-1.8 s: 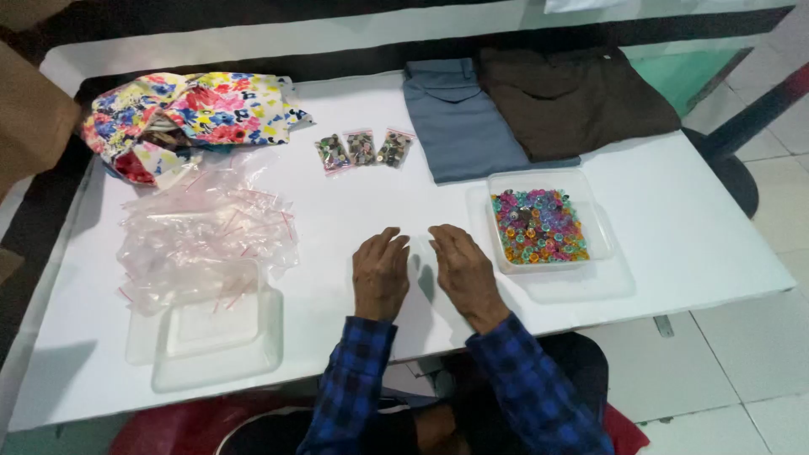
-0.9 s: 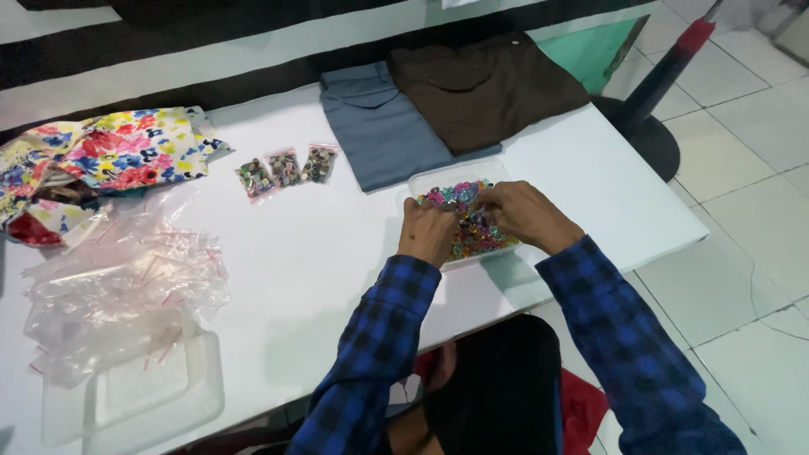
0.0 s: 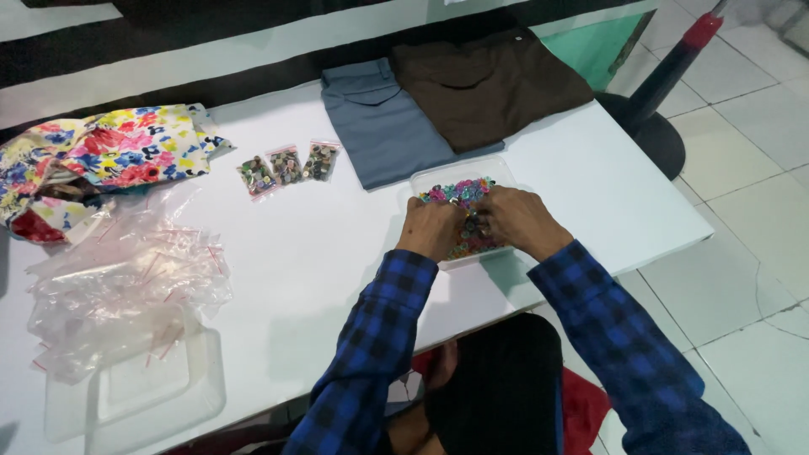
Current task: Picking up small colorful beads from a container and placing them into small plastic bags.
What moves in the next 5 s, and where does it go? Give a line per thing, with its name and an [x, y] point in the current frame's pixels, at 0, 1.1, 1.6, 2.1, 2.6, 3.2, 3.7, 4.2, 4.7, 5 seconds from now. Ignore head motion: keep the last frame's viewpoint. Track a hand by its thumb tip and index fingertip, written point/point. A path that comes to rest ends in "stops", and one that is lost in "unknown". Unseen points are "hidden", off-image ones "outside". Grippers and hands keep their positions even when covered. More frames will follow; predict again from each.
bunch of orange beads: hidden hidden hidden [349, 263] [330, 295] [330, 296] [337, 295] stops
left hand: [451, 227]/[460, 226] [445, 221]/[449, 221] [451, 219]/[455, 213] [353, 265]/[345, 256] [328, 299]/[322, 289] [328, 307]/[323, 289] [368, 272]/[360, 264] [452, 232]/[457, 225] [454, 226]/[455, 216] [477, 228]/[483, 218]
right hand: [484, 219]/[486, 208] [473, 226]/[465, 220] [475, 216]/[461, 205] [354, 265]/[344, 259] [330, 296]/[326, 283] [331, 301]/[328, 277] [456, 217]/[455, 213] [485, 198]/[477, 190] [484, 215]/[482, 209] [507, 195]/[498, 187]

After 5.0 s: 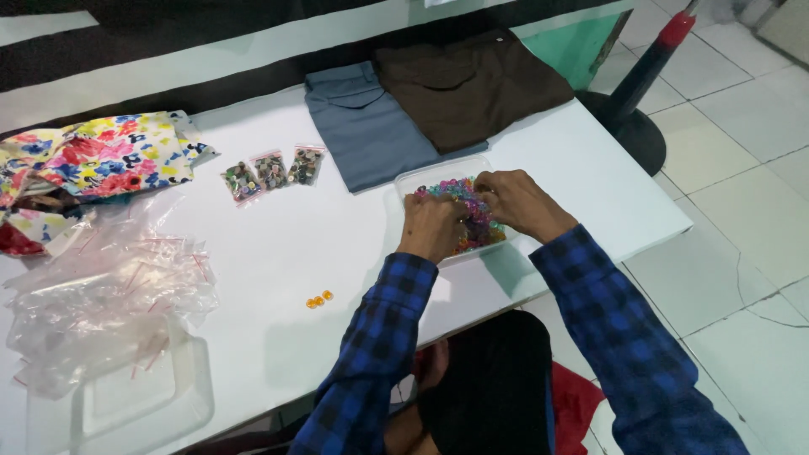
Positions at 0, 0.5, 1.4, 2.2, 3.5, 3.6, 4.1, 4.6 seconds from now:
left hand: [459, 228]/[464, 217] [462, 224]/[469, 216] [314, 292]/[307, 288] [312, 313]/[305, 304] [435, 229]/[443, 224] [436, 228]/[443, 221] [437, 213]/[436, 202] [448, 217]/[455, 207]
right hand: [485, 195]/[477, 186] [489, 210]/[476, 201] [332, 291]/[329, 280] [324, 307]/[318, 295] [468, 213]/[470, 207] [463, 210]/[458, 205] [453, 202]/[453, 194] [462, 210]/[454, 208]

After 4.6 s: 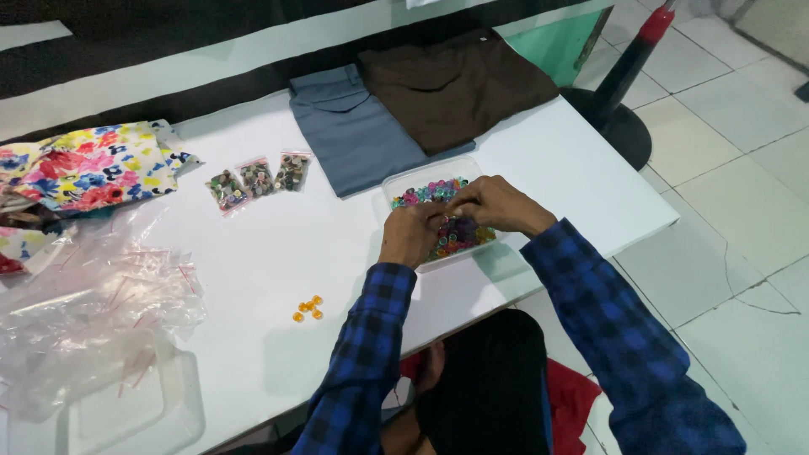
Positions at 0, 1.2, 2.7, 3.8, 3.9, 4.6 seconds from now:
left hand: [441, 218]/[448, 208] [453, 219]/[452, 215] [304, 316]/[296, 303] [302, 308]/[297, 292] stops
right hand: [455, 211]/[447, 209] [475, 211]/[465, 197] [315, 311]/[314, 288] [315, 298]/[309, 282] stops

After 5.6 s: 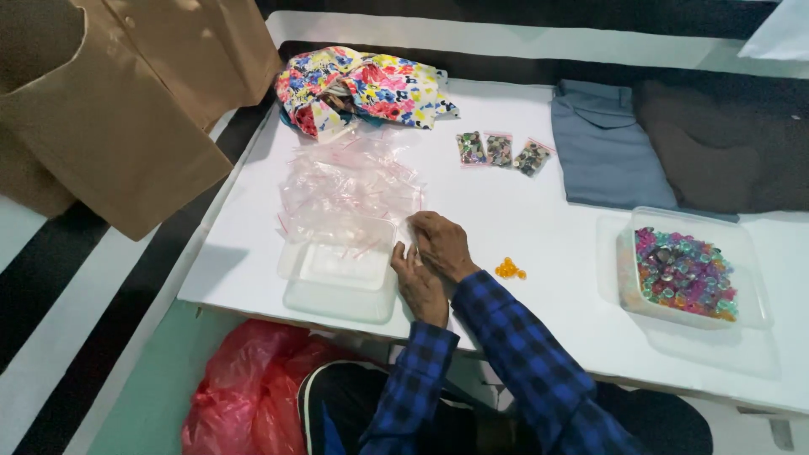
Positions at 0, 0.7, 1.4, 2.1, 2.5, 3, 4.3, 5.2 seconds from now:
small clear zip bag: [407, 224] [430, 223] [481, 216] [510, 230] [508, 228] [514, 237] [486, 254] [480, 263]
left hand: [415, 268]/[402, 245] [411, 223]/[419, 228] [470, 227]/[466, 222] [501, 229]/[500, 233] [496, 227]/[496, 233] [505, 250]/[504, 250] [477, 257]/[477, 249] [473, 264]/[467, 251]
right hand: [417, 227]/[411, 225] [442, 214]/[437, 207] [507, 209]/[516, 203] [522, 239]/[513, 224] [532, 240]/[519, 240] [531, 250]/[523, 245] [521, 277]/[519, 269] [519, 254]/[515, 240]

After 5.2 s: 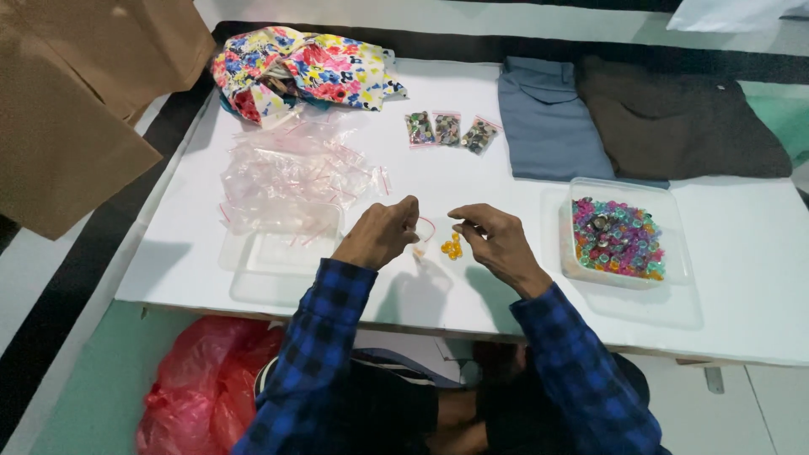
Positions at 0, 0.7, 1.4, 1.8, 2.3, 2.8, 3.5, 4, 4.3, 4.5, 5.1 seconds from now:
bunch of orange beads: [451, 248] [451, 249] [450, 249] [450, 249] [446, 245] [428, 249] [420, 242] [424, 244] stops
left hand: [415, 241]/[407, 228] [418, 236]/[414, 228] [423, 235]/[417, 225] [422, 234]/[416, 222] [421, 235]/[417, 227] [425, 236]/[420, 229] [415, 233]/[412, 227] [421, 232]/[416, 227] [417, 230]/[412, 226] [422, 229]/[415, 225] [427, 219]/[421, 208]
right hand: [457, 228]/[452, 214] [460, 248]/[453, 242] [442, 227]/[435, 218] [452, 225]/[443, 208] [453, 258]/[453, 251] [439, 225]/[438, 213] [443, 255]/[436, 245] [438, 223]/[434, 214] [429, 229]/[435, 197] [427, 239]/[439, 199] [436, 219]/[425, 213]

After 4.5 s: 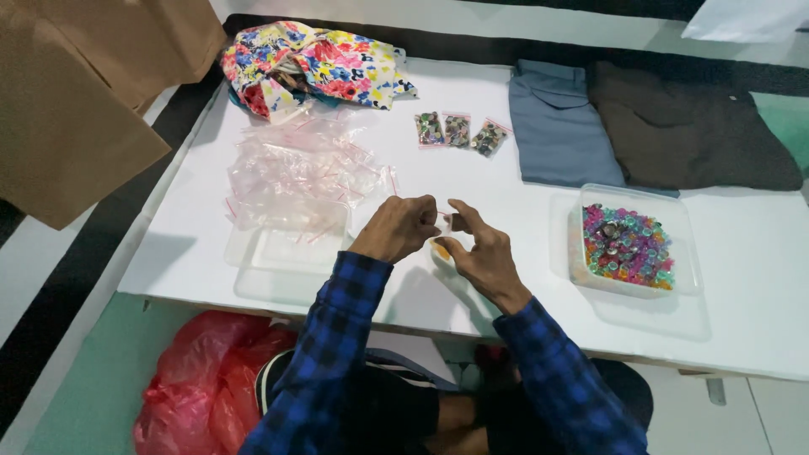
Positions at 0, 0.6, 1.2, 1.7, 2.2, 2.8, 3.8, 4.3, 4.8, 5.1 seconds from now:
small clear zip bag: [441, 238] [439, 235] [317, 236] [319, 251] [319, 252] [328, 249] [325, 255] stops
bunch of orange beads: [441, 250] [441, 249] [318, 251] [318, 262] [316, 263] [327, 258] stops
left hand: [433, 231]/[427, 226] [439, 221]/[433, 209] [314, 210]/[316, 202] [322, 231]/[325, 225] [321, 240]/[323, 219] [325, 235]/[324, 218] [506, 231]/[509, 227] [582, 256]/[594, 246] [580, 250]/[585, 253] [594, 250]/[605, 241]
right hand: [439, 241]/[452, 201] [449, 221]/[439, 215] [328, 237]/[340, 199] [311, 287]/[327, 272] [325, 284]/[326, 269] [327, 284]/[322, 263] [621, 228]/[611, 212] [628, 265]/[646, 245] [648, 252]/[638, 238] [641, 255]/[633, 245]

